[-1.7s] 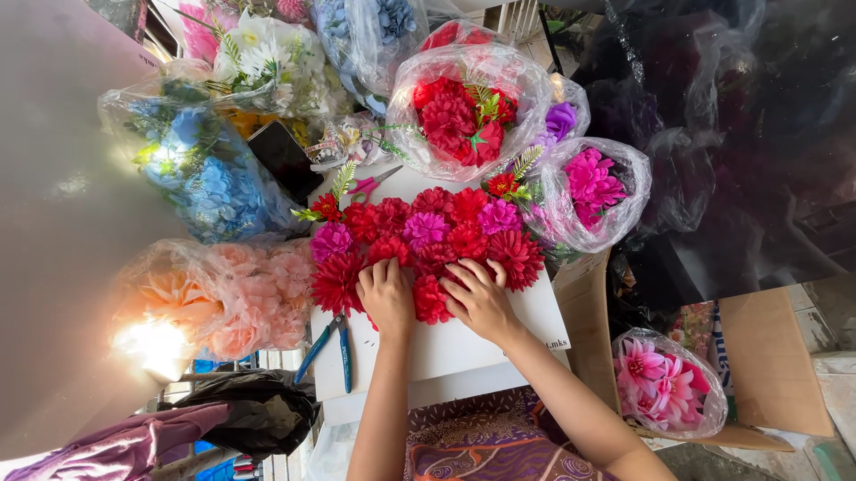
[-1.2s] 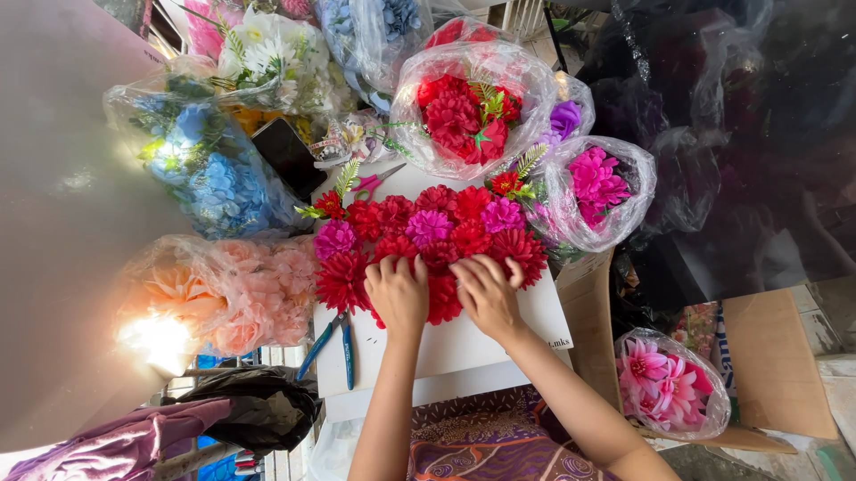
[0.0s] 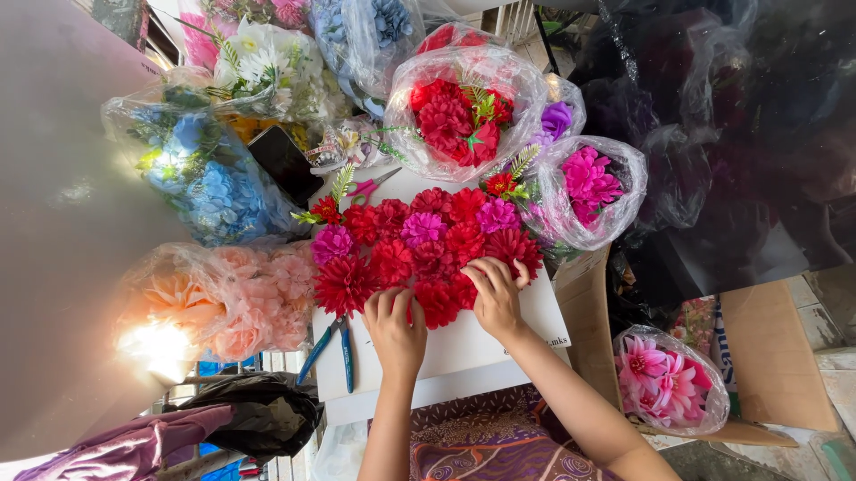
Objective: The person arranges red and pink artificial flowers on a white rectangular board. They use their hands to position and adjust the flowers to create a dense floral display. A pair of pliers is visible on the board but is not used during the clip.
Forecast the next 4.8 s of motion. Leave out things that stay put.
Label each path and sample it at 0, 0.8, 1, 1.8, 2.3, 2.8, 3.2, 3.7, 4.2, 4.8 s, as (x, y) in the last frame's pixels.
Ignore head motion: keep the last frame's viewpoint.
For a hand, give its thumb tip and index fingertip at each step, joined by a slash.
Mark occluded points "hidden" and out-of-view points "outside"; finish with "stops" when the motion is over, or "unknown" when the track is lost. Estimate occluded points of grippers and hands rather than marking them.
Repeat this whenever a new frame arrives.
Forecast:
small red artificial flower: hidden hidden hidden (383, 304) (383, 304) (390, 309) (386, 296) (393, 296) (392, 288) (391, 297)
left hand: (410, 300)/(413, 293) (425, 314)/(418, 293) (427, 303)/(424, 284) (442, 309)/(437, 308) (426, 296)/(399, 273) (411, 326)/(390, 310) (381, 313)/(381, 303) (395, 312)/(397, 302) (392, 304)/(396, 293) (393, 325)/(391, 309)
right hand: (487, 279)/(461, 270) (431, 325)/(433, 278) (437, 315)/(433, 277) (466, 302)/(469, 287) (471, 302)/(470, 298) stops

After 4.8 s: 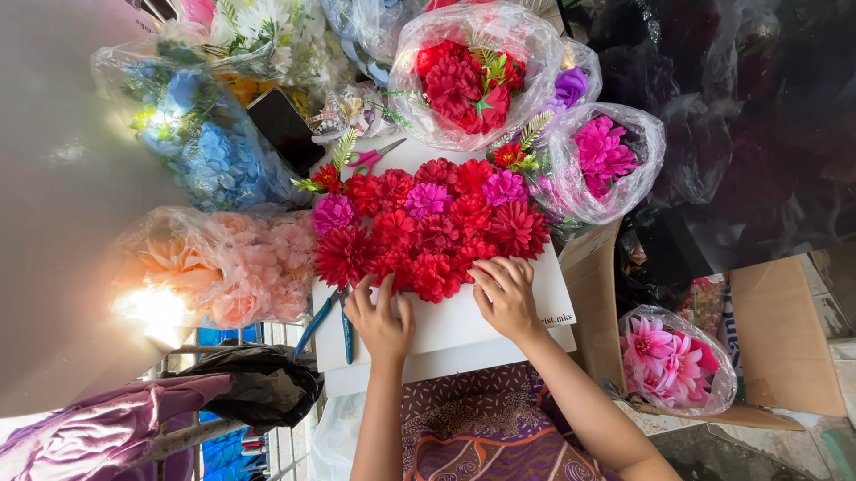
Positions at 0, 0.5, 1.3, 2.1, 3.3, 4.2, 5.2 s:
left hand: (394, 295)/(392, 278) (400, 286)/(401, 263) (409, 289)/(405, 273) (478, 242)/(479, 220) (398, 276)/(392, 263) (399, 274)/(389, 261) (426, 249)/(411, 228)
right hand: (478, 278)/(469, 272) (480, 276)/(469, 268) (471, 276)/(469, 258) (492, 267)/(504, 248) (480, 275)/(481, 257) (482, 276)/(490, 254) (470, 278)/(475, 245)

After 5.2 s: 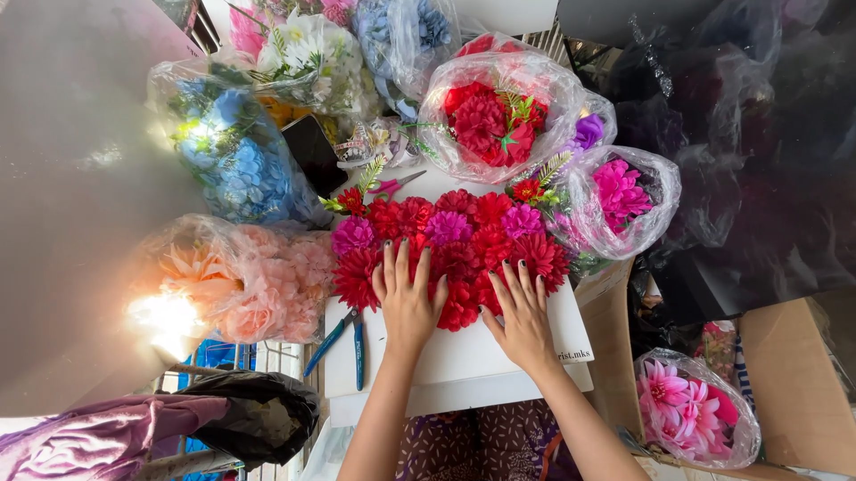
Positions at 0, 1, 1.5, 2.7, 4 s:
left hand: (442, 275)/(428, 253) (435, 259)/(439, 248) (430, 259)/(437, 249) (407, 297)/(413, 280) (414, 313)/(413, 293)
right hand: (482, 306)/(489, 273) (481, 300)/(486, 267) (493, 298)/(499, 269) (499, 297)/(517, 264) (489, 307)/(499, 281)

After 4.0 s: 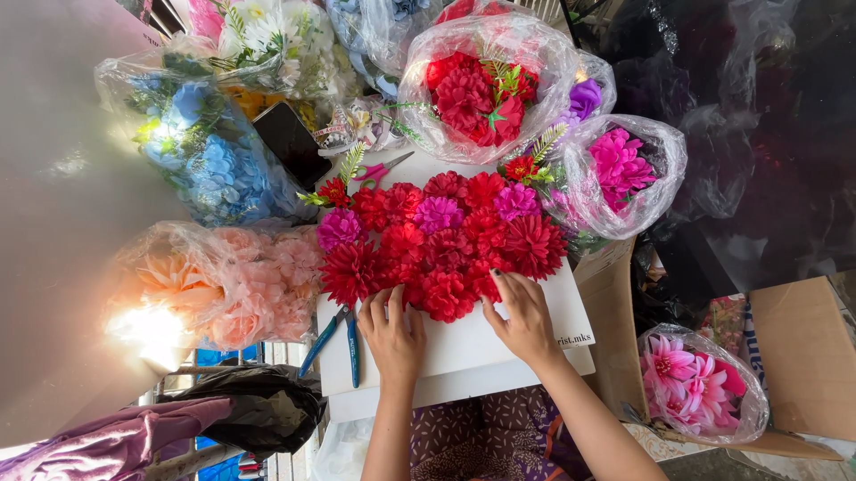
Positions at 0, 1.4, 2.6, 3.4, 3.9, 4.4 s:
left hand: (405, 307)/(402, 287) (405, 306)/(410, 296) (450, 247)/(444, 232) (438, 246)/(437, 243) (437, 254)/(440, 246) (456, 265)/(449, 256)
right hand: (481, 297)/(490, 271) (484, 288)/(504, 312) (497, 287)/(503, 308) stops

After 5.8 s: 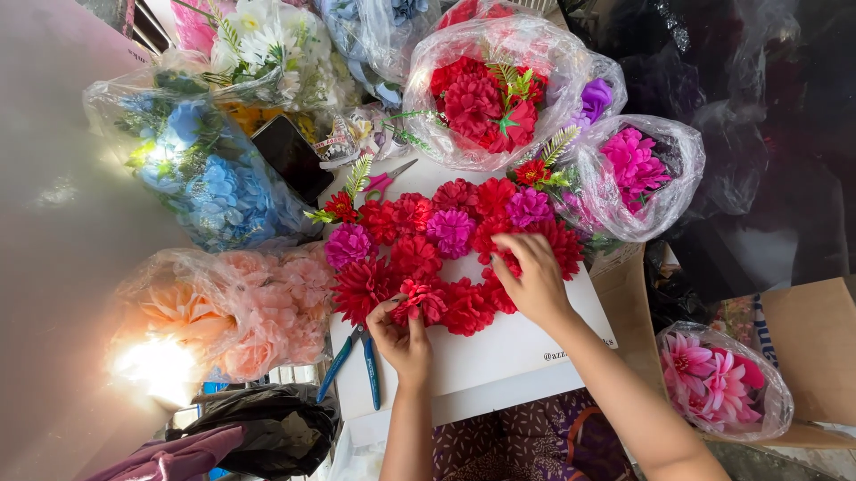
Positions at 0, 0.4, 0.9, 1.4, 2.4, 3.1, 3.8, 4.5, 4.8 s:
magenta artificial flower: (451, 232) (448, 238) (490, 210) (468, 241) (482, 230) (492, 218) (434, 286) (424, 321) (421, 322)
dark red artificial flower: (419, 302) (420, 301) (444, 267) (420, 201) (442, 213) (452, 230) (450, 248) stops
left hand: (411, 306)/(392, 305) (415, 305)/(393, 304) (432, 272)/(416, 256) (412, 206)/(388, 179) (434, 236)/(426, 198) (449, 248)/(443, 211) (429, 296)/(426, 281) (418, 333)/(418, 320) (413, 330)/(413, 319)
right hand: (496, 255)/(492, 238) (459, 234)/(459, 227) (501, 209)/(509, 210) (471, 238)/(475, 216) (486, 227)/(497, 198) (502, 216)/(515, 191) (470, 237)/(459, 236) (466, 220)/(455, 201) (465, 271)/(462, 245)

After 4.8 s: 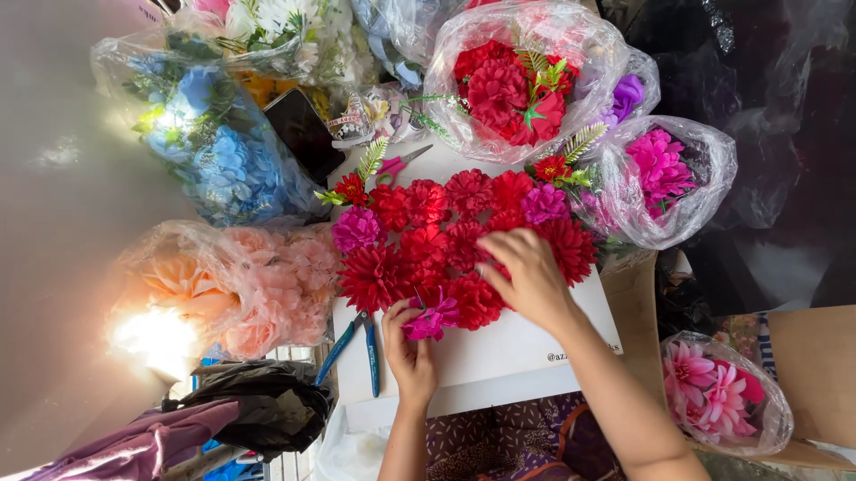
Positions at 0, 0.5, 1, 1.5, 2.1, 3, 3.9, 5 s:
magenta artificial flower: (431, 317) (427, 320) (431, 323) (432, 315) (437, 313) (438, 196) (428, 198) (428, 198)
red artificial flower: (425, 203) (425, 203) (425, 203) (425, 201) (435, 176) (493, 278) (393, 324) (377, 328)
ruffled red artificial flower: (475, 302) (475, 302) (475, 302) (475, 302) (475, 302) (475, 302) (457, 289) (463, 296)
left hand: (421, 324)/(422, 313) (416, 340)/(422, 307) (417, 337)/(427, 313) (423, 330)/(426, 305) (426, 325)/(426, 305) (421, 191)/(423, 182) (394, 328)/(393, 320) (371, 328)/(370, 321)
right hand: (479, 268)/(477, 241) (476, 295)/(477, 276) (477, 240)/(474, 215) (434, 197)/(437, 174) (450, 174)/(455, 174) (512, 277)/(516, 284) (439, 305)/(437, 294) (441, 315)/(459, 285)

